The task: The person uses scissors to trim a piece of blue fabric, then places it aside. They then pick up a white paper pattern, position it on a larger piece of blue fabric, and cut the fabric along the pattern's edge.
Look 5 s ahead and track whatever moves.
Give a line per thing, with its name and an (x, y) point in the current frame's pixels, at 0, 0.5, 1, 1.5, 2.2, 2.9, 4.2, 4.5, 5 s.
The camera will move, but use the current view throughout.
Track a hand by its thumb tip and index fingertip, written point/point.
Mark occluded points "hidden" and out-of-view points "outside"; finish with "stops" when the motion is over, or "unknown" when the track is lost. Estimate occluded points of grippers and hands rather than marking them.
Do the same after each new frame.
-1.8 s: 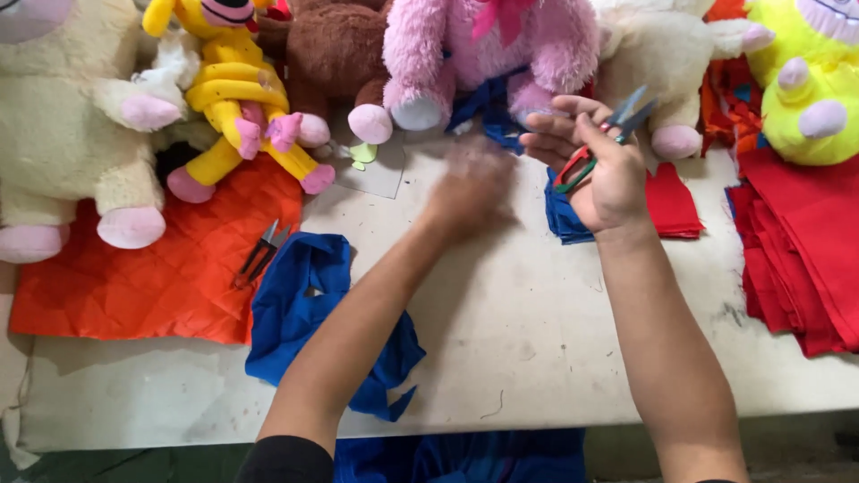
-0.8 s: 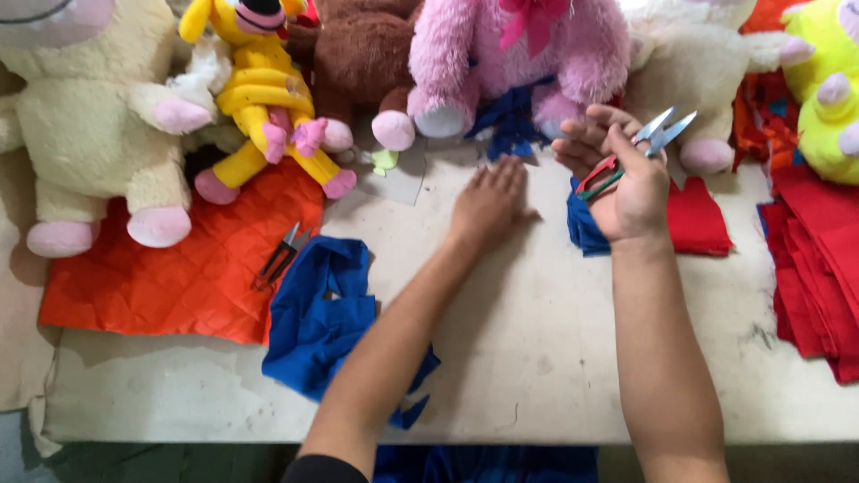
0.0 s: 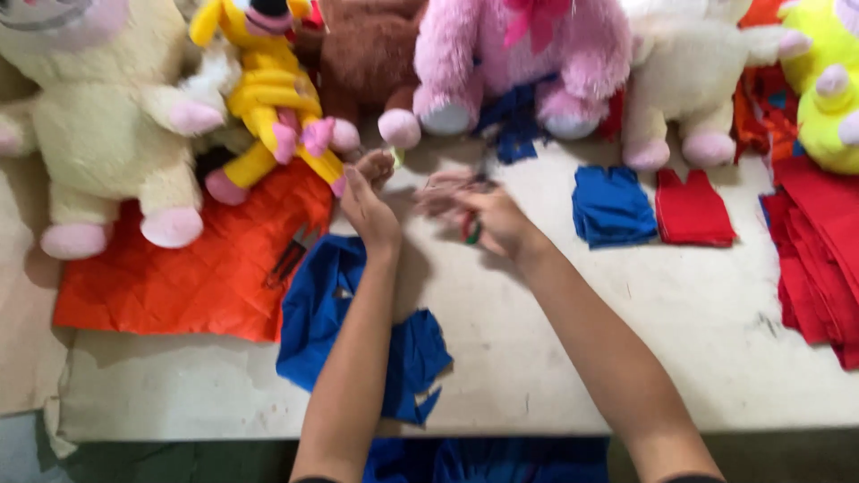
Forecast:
red and green thread snips: (475, 204) (467, 212) (500, 219) (544, 202) (557, 196) (553, 194) stops
bunch of small blue fabric scraps: (514, 121) (514, 121) (514, 121) (514, 121) (523, 115) (524, 136) stops
left hand: (346, 171)/(382, 153) (356, 164)/(405, 166) (363, 169)/(411, 172) (502, 226)/(499, 185) (505, 152)/(524, 106) (531, 108)/(541, 95) (543, 110)/(526, 119) (538, 131)/(531, 112) (524, 133)/(512, 111)
right hand: (448, 196)/(429, 176) (438, 207)/(421, 188) (466, 216)/(448, 196) (525, 183)/(514, 173) (541, 178)/(529, 172) (541, 179)/(526, 173) (534, 181)/(519, 175) stops

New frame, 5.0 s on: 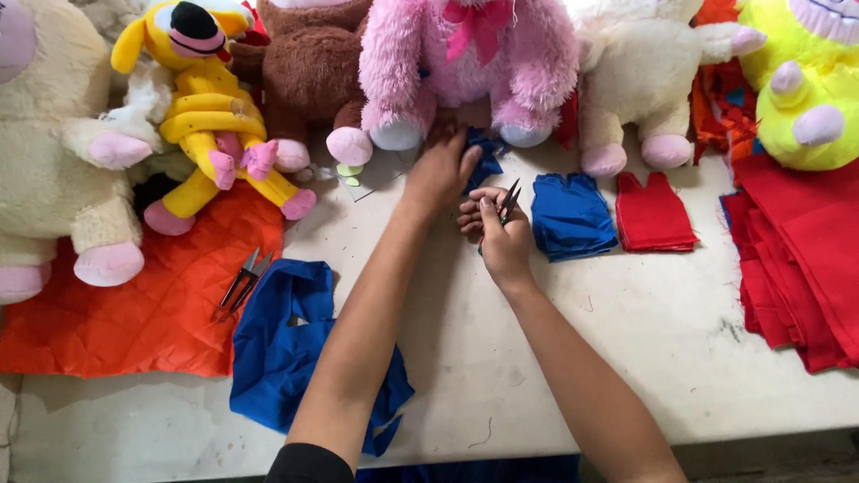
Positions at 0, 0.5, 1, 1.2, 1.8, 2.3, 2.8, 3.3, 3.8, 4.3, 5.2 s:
red and green thread snips: (502, 213) (506, 211) (519, 216) (516, 214) (494, 210) (527, 203) (429, 203) (414, 197) (422, 195) stops
bunch of small blue fabric scraps: (483, 154) (483, 156) (480, 171) (482, 163) (474, 167) stops
left hand: (479, 148)/(467, 125) (505, 162)/(497, 133) (479, 139)/(489, 135) (493, 171)/(478, 138) (441, 191)/(436, 145) (441, 205)/(428, 157) (414, 194)/(435, 209) (401, 188)/(432, 204) (411, 188)/(435, 206) stops
right hand: (487, 200)/(472, 198) (486, 199)/(469, 197) (506, 192)/(490, 194) (503, 190)/(501, 188) (476, 198)/(487, 194) (505, 199)/(520, 179) (425, 238)/(428, 191) (687, 154)/(689, 127) (734, 141)/(726, 148) (677, 166)/(694, 151) (718, 166)/(734, 145)

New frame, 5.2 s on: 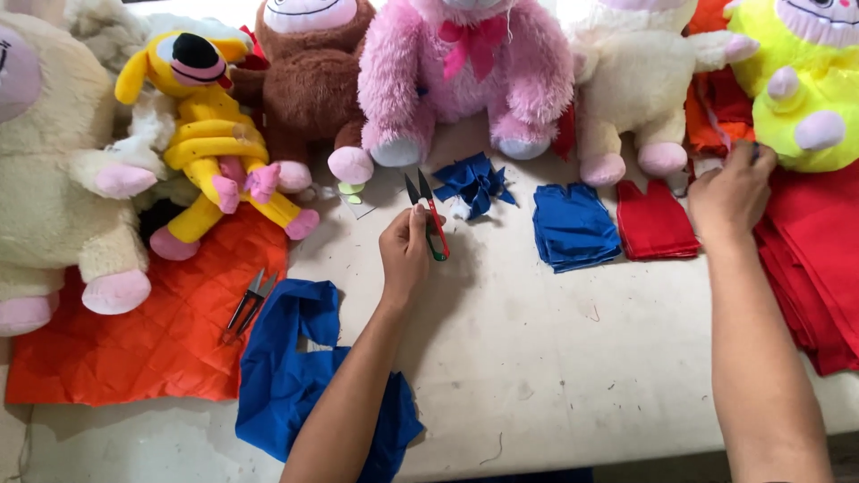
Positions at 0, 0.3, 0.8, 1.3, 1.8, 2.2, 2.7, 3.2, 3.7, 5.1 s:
red and green thread snips: (428, 213) (430, 214) (430, 214) (429, 216) (429, 215) (428, 215) (418, 216) (454, 237) (438, 270) (464, 284)
large ragged blue fabric piece: (310, 377) (310, 377) (310, 377) (310, 377) (310, 377) (310, 377) (310, 377) (310, 377) (340, 409) (398, 326)
small red fabric scrap: hidden (696, 182) (701, 177) (706, 172) (711, 167) (675, 139) (561, 163) (468, 183) stops
left hand: (418, 207)/(442, 224) (420, 207)/(444, 226) (419, 207)/(442, 226) (419, 208)/(442, 226) (419, 208)/(442, 227) (419, 208)/(443, 226) (404, 206)/(434, 222) (451, 228)/(457, 219) (323, 302)/(322, 301) (382, 360)/(375, 284)
right hand: (720, 171)/(734, 150) (728, 172)/(722, 153) (714, 177)/(695, 165) (688, 180)/(681, 176) (715, 161)/(712, 142) (673, 143)/(669, 124) (473, 188)/(455, 184) (442, 246)/(445, 223) (410, 268)/(414, 273) (471, 267)/(405, 279)

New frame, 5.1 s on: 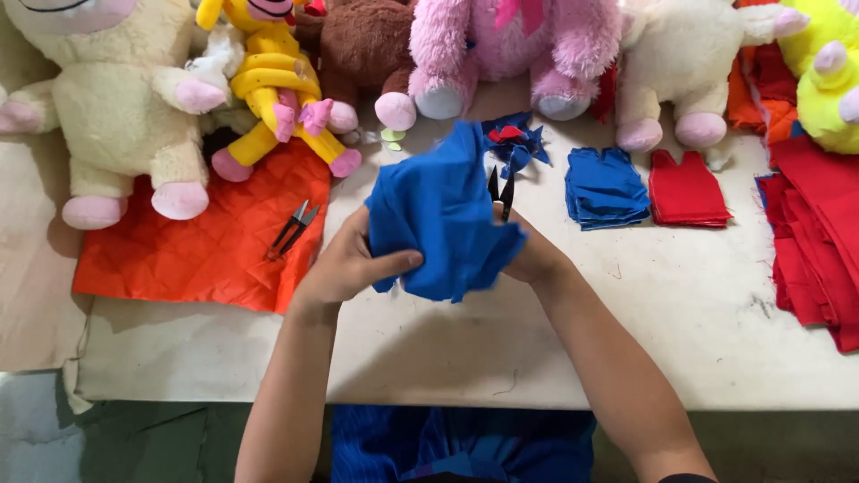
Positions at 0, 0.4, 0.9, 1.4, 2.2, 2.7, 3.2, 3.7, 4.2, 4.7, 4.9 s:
red and green thread snips: (501, 199) (516, 189) (531, 229) (488, 214) (535, 211) (528, 209) (500, 219) (500, 213) (517, 215) stops
large ragged blue fabric piece: (440, 217) (423, 215) (452, 275) (455, 269) (481, 262) (484, 264) (467, 263) (463, 273) (460, 276) (452, 268) (448, 270)
left hand: (417, 265)/(417, 196) (416, 244)/(376, 180) (391, 296)/(331, 259) (380, 223)/(342, 177) (385, 194)/(384, 156) (450, 320)/(442, 211) (481, 312)/(455, 221) (474, 328)/(452, 227) (462, 251)/(426, 222) (414, 238)/(368, 197) (412, 229)/(368, 216)
right hand: (510, 178)/(445, 194) (469, 215)/(486, 227) (509, 252)/(523, 254) (480, 232)/(490, 232) (532, 232)/(535, 234) (512, 233)/(517, 231) (493, 229)/(500, 227) (483, 198)/(465, 203) (501, 194)/(481, 198) stops

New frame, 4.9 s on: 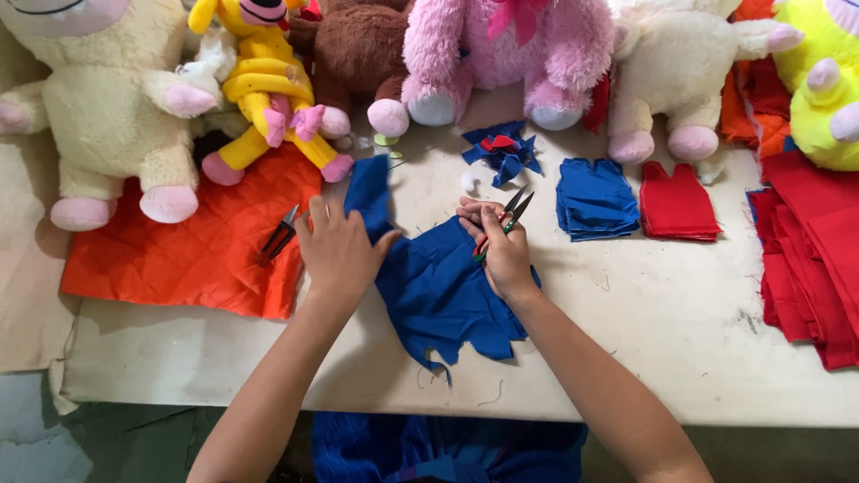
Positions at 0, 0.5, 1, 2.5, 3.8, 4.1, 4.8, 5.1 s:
red and green thread snips: (502, 224) (504, 221) (500, 223) (488, 227) (486, 229) (462, 216) (500, 109) (487, 185)
white paper pattern: (407, 148) (407, 148) hidden (412, 132) (401, 117) (354, 170) (413, 187) (455, 213)
tuft of white stuffing: (468, 182) (468, 182) (468, 182) (468, 182) (468, 182) (466, 185) (488, 132) (500, 101)
left hand: (398, 238)/(354, 224) (405, 163)/(389, 143) (397, 157)/(395, 159) (406, 149)/(407, 151) (385, 122)/(387, 96) (336, 146)/(327, 136) (378, 159)/(376, 147) (426, 187)/(427, 171)
right hand: (486, 206)/(466, 209) (486, 205)/(466, 208) (484, 205)/(464, 209) (470, 214)/(451, 217) (466, 217)/(450, 220) (451, 220)/(469, 189) (459, 118)/(485, 115) (455, 208)/(470, 212)

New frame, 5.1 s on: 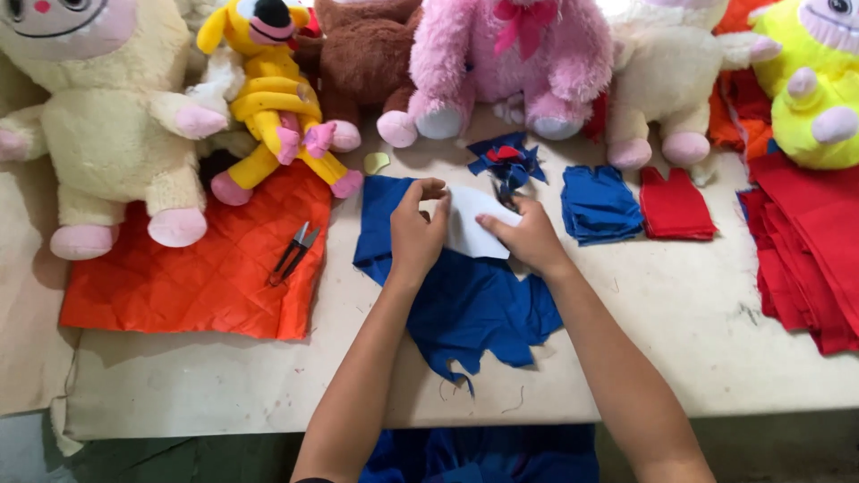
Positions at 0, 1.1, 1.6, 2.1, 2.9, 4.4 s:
red and green thread snips: (506, 195) (507, 217) (530, 210) (528, 214) (500, 232) (543, 205)
white paper pattern: (475, 223) (478, 278) (481, 278) (485, 275) stops
left hand: (444, 199)/(445, 183) (468, 247)/(474, 226) (495, 296)/(498, 250) (509, 258)/(466, 230) (490, 222)/(458, 175) (487, 287)/(494, 257)
right hand: (476, 218)/(489, 221) (481, 224)/(490, 196) (512, 203)/(514, 206) (504, 210)/(507, 207) (483, 227)/(478, 235) (515, 212)/(514, 209)

